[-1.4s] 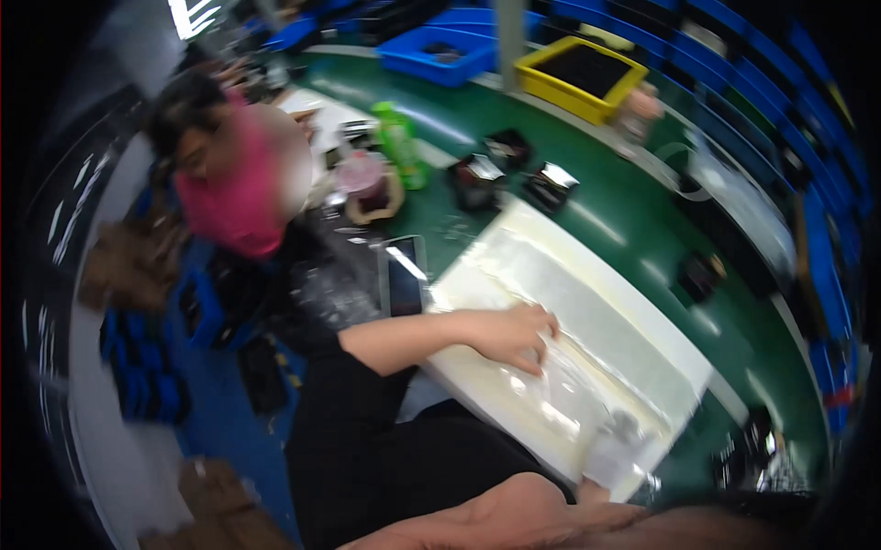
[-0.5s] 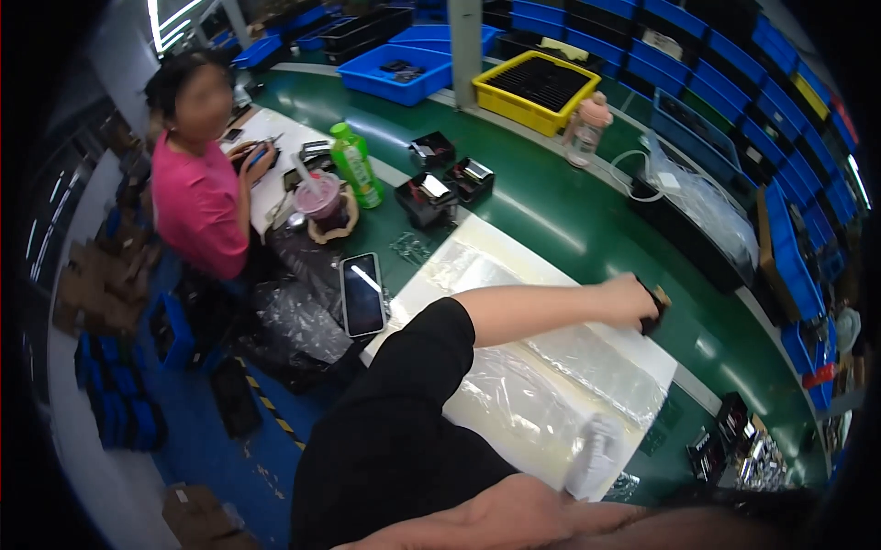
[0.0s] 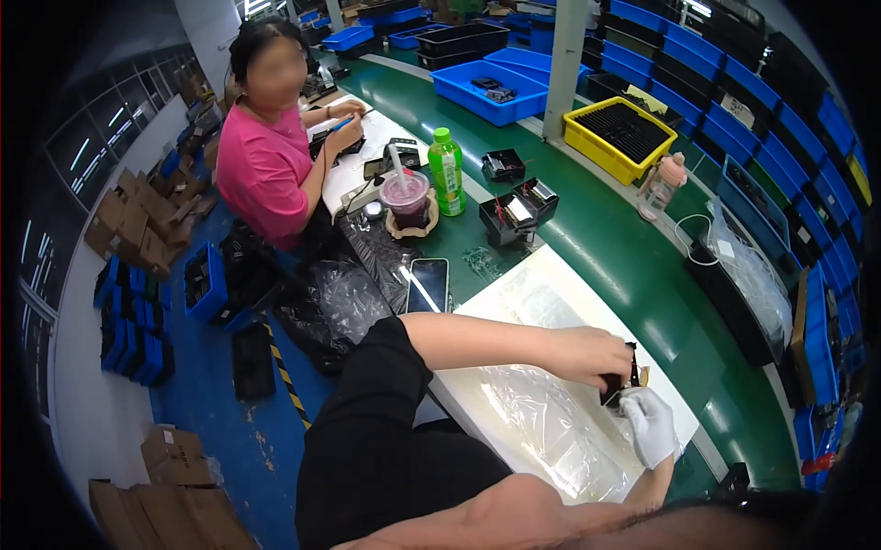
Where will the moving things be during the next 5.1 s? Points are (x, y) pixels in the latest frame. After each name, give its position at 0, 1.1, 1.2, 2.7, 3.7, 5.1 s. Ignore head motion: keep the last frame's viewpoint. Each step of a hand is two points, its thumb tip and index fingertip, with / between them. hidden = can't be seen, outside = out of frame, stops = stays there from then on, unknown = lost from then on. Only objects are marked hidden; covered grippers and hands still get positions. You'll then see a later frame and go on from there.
black plastic housing: (619, 374) (575, 306) (578, 315) (581, 366) (614, 348) (609, 228)
small clear glass pane: hidden (668, 400) (659, 395) (613, 386) hidden hidden
left hand: (604, 390)/(620, 379) (579, 259)/(583, 272) (584, 264)/(589, 277) (604, 317)/(605, 346) (599, 317)/(588, 324) (542, 367)/(549, 360)
right hand: (632, 403)/(630, 408) (661, 394)/(659, 397) (656, 392)/(655, 394) (611, 390)/(619, 385) (603, 367)/(626, 359) (642, 466)/(629, 453)

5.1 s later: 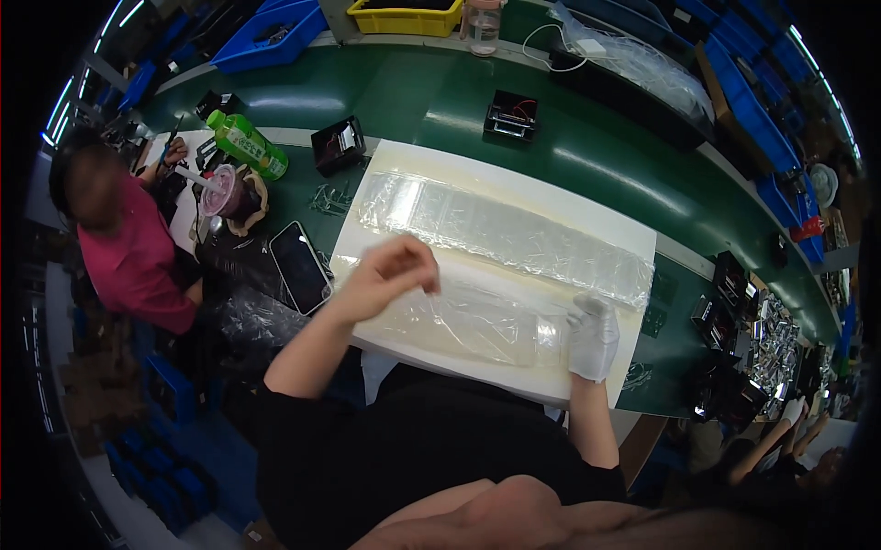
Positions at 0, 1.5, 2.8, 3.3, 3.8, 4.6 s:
black plastic housing: (339, 144) (442, 253) (285, 101) stops
small clear glass pane: (553, 331) (503, 260) hidden hidden hidden hidden
left hand: (434, 273)/(437, 261) (469, 176)/(466, 209) (547, 221)/(532, 194) (488, 336)/(502, 285) (503, 331)/(511, 297) (495, 337)/(504, 298)
right hand: (616, 306)/(595, 298) (509, 260)/(506, 258) (561, 329)/(561, 316) (563, 316)/(564, 317) (560, 337)/(569, 321) (630, 317)/(624, 303)

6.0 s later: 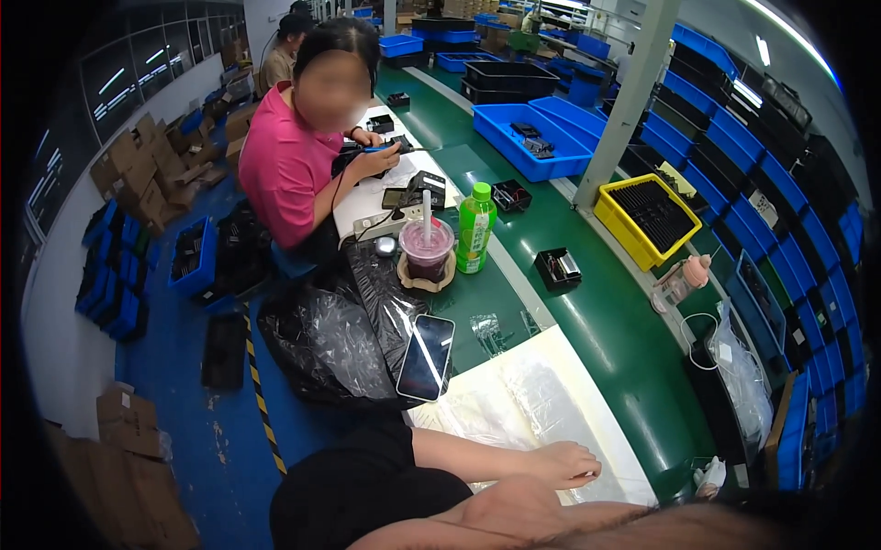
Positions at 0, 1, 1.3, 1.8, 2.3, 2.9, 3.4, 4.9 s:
black plastic housing: hidden (592, 445) (603, 460) (644, 499) (640, 480) (567, 294) stops
crinkled clear plastic wrap: (498, 419) (498, 419) (498, 419) (498, 419) (498, 419) (498, 419) (507, 468) (568, 441)
left hand: (593, 479)/(593, 475) (604, 456)/(615, 414) (581, 482)/(624, 434) (569, 489)/(617, 453) (577, 475)/(622, 443) (441, 348)/(439, 312) (524, 527)/(551, 505) (574, 511)/(594, 499)
right hand: (718, 456)/(711, 464) (651, 543)/(648, 531) (644, 502)/(664, 488) (610, 485)/(614, 479) (595, 461)/(620, 461) (614, 541)/(626, 535) outside/(576, 549) (596, 503)/(617, 494)

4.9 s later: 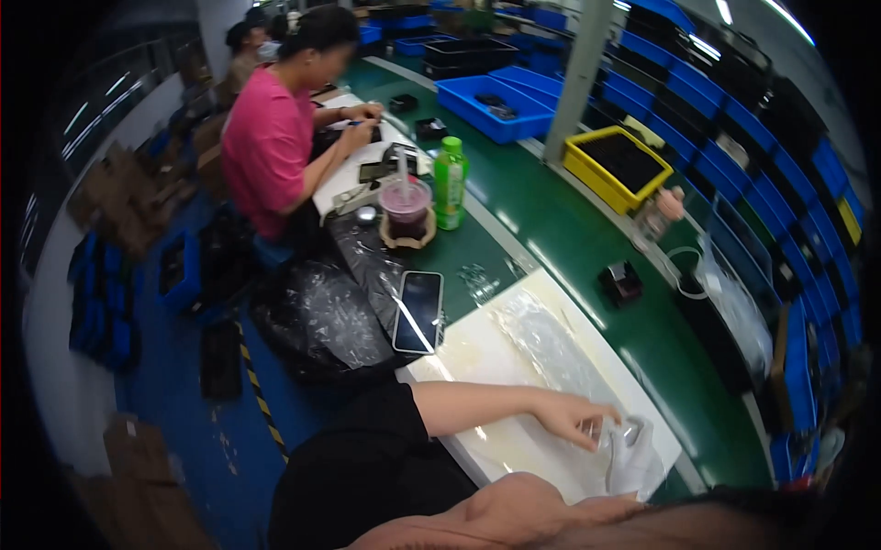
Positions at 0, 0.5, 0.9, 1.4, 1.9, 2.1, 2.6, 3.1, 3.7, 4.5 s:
crinkled clear plastic wrap: (571, 378) (569, 371) (565, 366) (566, 366) (561, 355) (560, 353) (583, 380) (579, 379) stops
left hand: (594, 444)/(611, 430) (611, 426)/(602, 440) (615, 403)/(610, 420) (619, 413)/(600, 420) (624, 408)/(602, 416) (623, 408)/(603, 416) (612, 419)/(600, 425) (609, 416)/(610, 408) (607, 398)/(616, 390) (588, 384)/(603, 374)
right hand: (614, 435)/(633, 423) (602, 430)/(635, 411) (578, 430)/(625, 403) (588, 437)/(607, 415) (591, 414)/(597, 395) (589, 409)/(592, 393) (619, 426)/(611, 414) (633, 426)/(626, 414) (647, 427)/(646, 414) (662, 436)/(667, 426)

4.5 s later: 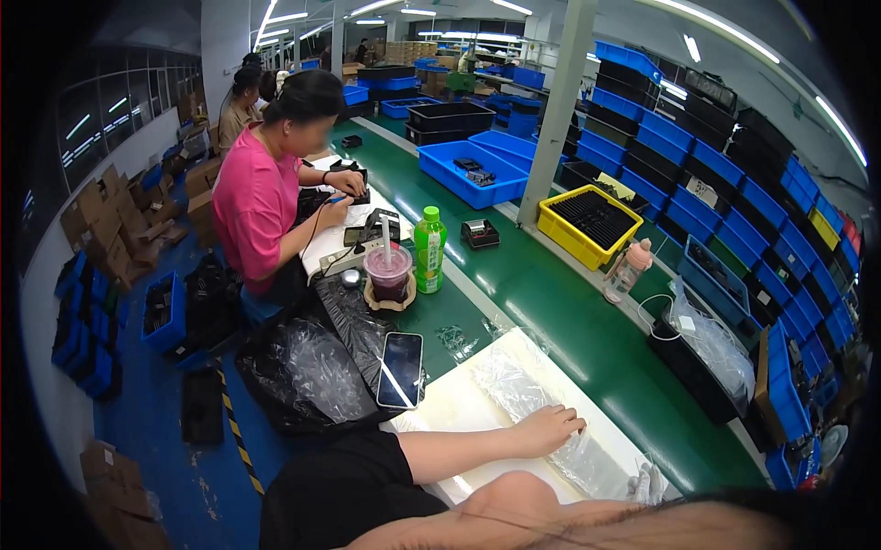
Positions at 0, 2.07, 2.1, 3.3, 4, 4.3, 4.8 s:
black plastic housing: hidden (742, 480) (742, 480) (742, 480) (703, 455) (693, 440) (602, 431)
crinkled clear plastic wrap: (557, 426) (566, 465) (565, 464) (557, 467) (525, 504) stops
small clear glass pane: hidden (636, 473) (635, 473) (632, 475) (622, 466) (616, 461) (606, 452)
left hand: (569, 436)/(583, 426) (577, 460)/(576, 460) (576, 456)/(571, 458) (577, 451)/(555, 451) (575, 458)/(557, 457) (576, 455)/(582, 441) (568, 463)/(589, 406)
right hand: (646, 479)/(652, 470) (644, 470)/(644, 465) (644, 470)/(644, 465) (643, 471)/(643, 469) (708, 458)/(705, 460) (695, 444)/(696, 449) (618, 458)/(609, 457)

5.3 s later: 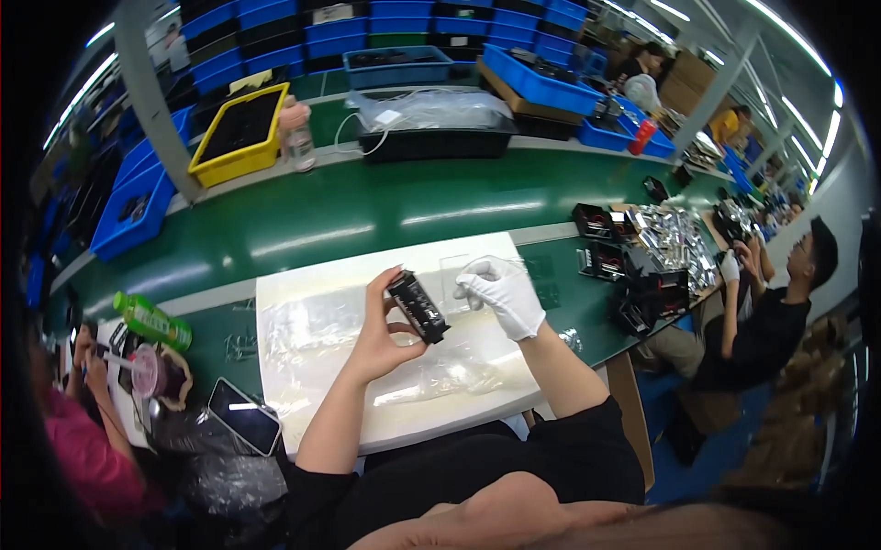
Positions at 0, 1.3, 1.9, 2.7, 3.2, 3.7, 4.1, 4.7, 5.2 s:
black plastic housing: (417, 305) (347, 212) stops
crinkled clear plastic wrap: (434, 374) (410, 377) (410, 343) (412, 384) outside (246, 489) hidden hidden hidden
left hand: (428, 341)/(395, 264) (447, 356)/(444, 341) (400, 314)/(399, 322) (348, 384)/(352, 396) (211, 519)/(208, 532) (287, 446)/(256, 447) (255, 416)/(233, 414) (199, 417)/(181, 419) unknown
right hand: (464, 276)/(461, 279) (458, 230)/(457, 211) (429, 356)/(456, 305) (465, 324)/(446, 306) (525, 273)/(512, 259) (536, 288)/(523, 280) (523, 286)/(513, 282) (626, 276)/(636, 267) (658, 283)/(667, 277)

